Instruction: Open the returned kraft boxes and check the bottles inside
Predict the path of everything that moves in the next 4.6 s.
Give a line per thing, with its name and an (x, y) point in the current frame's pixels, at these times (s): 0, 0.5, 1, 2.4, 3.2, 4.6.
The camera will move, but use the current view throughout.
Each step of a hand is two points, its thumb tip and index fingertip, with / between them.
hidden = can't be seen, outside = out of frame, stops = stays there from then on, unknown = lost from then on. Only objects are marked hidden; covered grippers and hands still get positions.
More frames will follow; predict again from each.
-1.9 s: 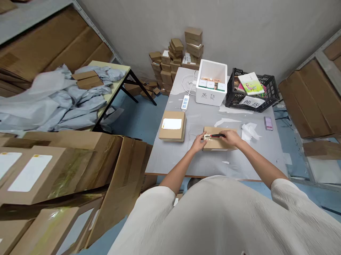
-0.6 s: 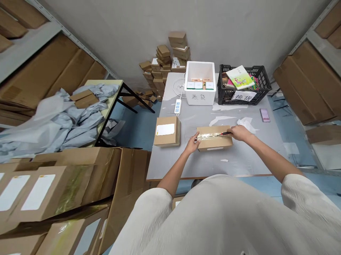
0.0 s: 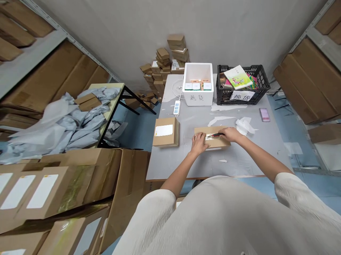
red and black utility knife: (217, 135) (221, 134) (231, 135) (233, 135) (235, 141) (240, 143)
left hand: (209, 145)/(208, 135) (209, 147)/(207, 138) (208, 148)/(208, 140) (215, 150)/(217, 141) (215, 151)/(217, 141) (217, 137)/(221, 132)
right hand: (221, 136)/(218, 134) (224, 135)/(223, 135) (235, 135)/(234, 136) (236, 136)/(235, 137) (236, 144)/(237, 146) (243, 143)/(239, 144)

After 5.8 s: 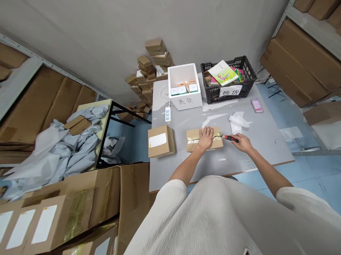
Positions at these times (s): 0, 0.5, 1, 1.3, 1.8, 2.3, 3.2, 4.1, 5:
red and black utility knife: (230, 138) (230, 127) (213, 126) (217, 133) (208, 121) (208, 119) (224, 129) (221, 131) (227, 132)
left hand: (213, 136)/(213, 128) (213, 138)/(212, 129) (203, 148)/(200, 138) (196, 142)/(195, 137) (211, 140)/(203, 132) (216, 144)/(206, 131) (212, 146)/(211, 134) (211, 146)/(212, 135) (211, 139)/(210, 129)
right hand: (231, 141)/(229, 135) (231, 131)/(230, 127) (213, 129)/(213, 128) (217, 136)/(218, 134) (207, 123)/(208, 123) (208, 121)/(210, 121) (225, 131)/(225, 132) (222, 132)/(223, 131) (226, 133)/(229, 135)

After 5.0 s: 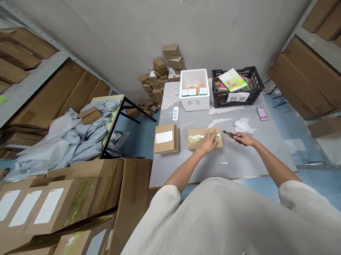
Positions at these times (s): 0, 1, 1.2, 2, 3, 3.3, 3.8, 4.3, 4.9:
red and black utility knife: (233, 135) (229, 138) (229, 138) (235, 132) (235, 142) (232, 149) stops
left hand: (216, 141)/(216, 131) (212, 136)/(212, 129) (212, 136)/(212, 128) (212, 138)/(212, 130) (207, 145)/(209, 138) (201, 145)/(202, 138) (197, 150)/(186, 140) (197, 152)/(193, 146) (192, 153)/(192, 156)
right hand: (232, 137)/(234, 138) (229, 141)/(226, 137) (229, 141)/(227, 136) (237, 137)/(236, 133) (233, 148)/(237, 146) (229, 138)/(230, 136) (220, 140)/(217, 133) (218, 127)/(220, 125) (215, 132)/(218, 132)

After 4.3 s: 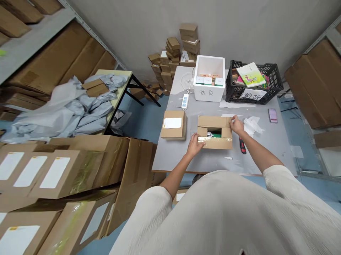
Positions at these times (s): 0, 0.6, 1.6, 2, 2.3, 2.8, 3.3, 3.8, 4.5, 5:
taped kraft shipping box: (214, 133) (215, 134) (214, 140) stops
green product carton: (216, 135) (216, 135) (216, 135) (216, 135) (216, 135) (216, 135) (206, 140) (207, 140) (209, 138) (216, 135)
left hand: (204, 143)/(201, 136) (201, 144)/(200, 146) (201, 154)/(195, 136) (200, 152)/(199, 135) (203, 147)/(205, 131) (200, 148)/(205, 130) (199, 150)/(203, 128) stops
right hand: (229, 122)/(231, 120) (225, 127)/(228, 127) (225, 131)/(228, 123) (239, 131)/(241, 129) (241, 134)/(244, 133) (241, 134)/(240, 132) (214, 137)/(214, 136) (217, 147)/(218, 137) (219, 145)/(218, 137) (228, 141)/(223, 132)

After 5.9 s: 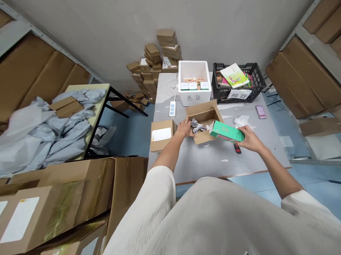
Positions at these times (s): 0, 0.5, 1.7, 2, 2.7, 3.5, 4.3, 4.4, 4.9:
green product carton: (227, 132) (219, 140) (209, 149) (209, 148) (210, 150) (210, 151) (211, 150) (210, 150) (209, 146)
left hand: (196, 137)/(192, 123) (197, 128)/(193, 113) (211, 155)/(207, 143) (209, 154)/(205, 141) (211, 155)/(207, 141) (210, 155)/(207, 145) (213, 156)/(209, 142) (212, 155)/(209, 142) (210, 151)/(208, 140)
right hand: (235, 142)/(235, 130) (227, 149)/(227, 139) (213, 151)/(210, 142) (213, 152)/(210, 143) (220, 161)/(214, 158) (211, 150)/(210, 144) (215, 146)/(213, 144) (213, 148)/(212, 145) (209, 148)/(211, 144)

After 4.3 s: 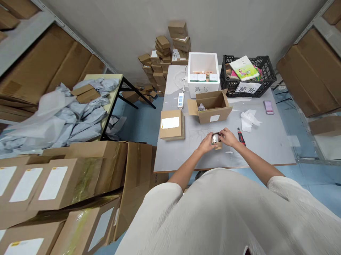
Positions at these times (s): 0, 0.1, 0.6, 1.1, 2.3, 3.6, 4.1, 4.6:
green product carton: (216, 140) (215, 140) (214, 136) (214, 136) (199, 132) (197, 130) stops
cream bottle with silver cap: (216, 138) (216, 138) (215, 133) (215, 134) (224, 124) (222, 122) stops
left hand: (217, 146)/(214, 133) (217, 145)/(214, 133) (215, 141)/(213, 131) (212, 141)/(213, 132) (202, 136)/(193, 123) (223, 128)/(215, 121) (219, 125)/(221, 122) (223, 127)/(218, 123)
right hand: (220, 137)/(218, 135) (218, 138)/(217, 136) (214, 139)/(216, 135) (215, 138)/(216, 134) (231, 125)/(230, 120) (222, 117)/(224, 115) (226, 114)/(221, 118) (219, 117)/(224, 119)

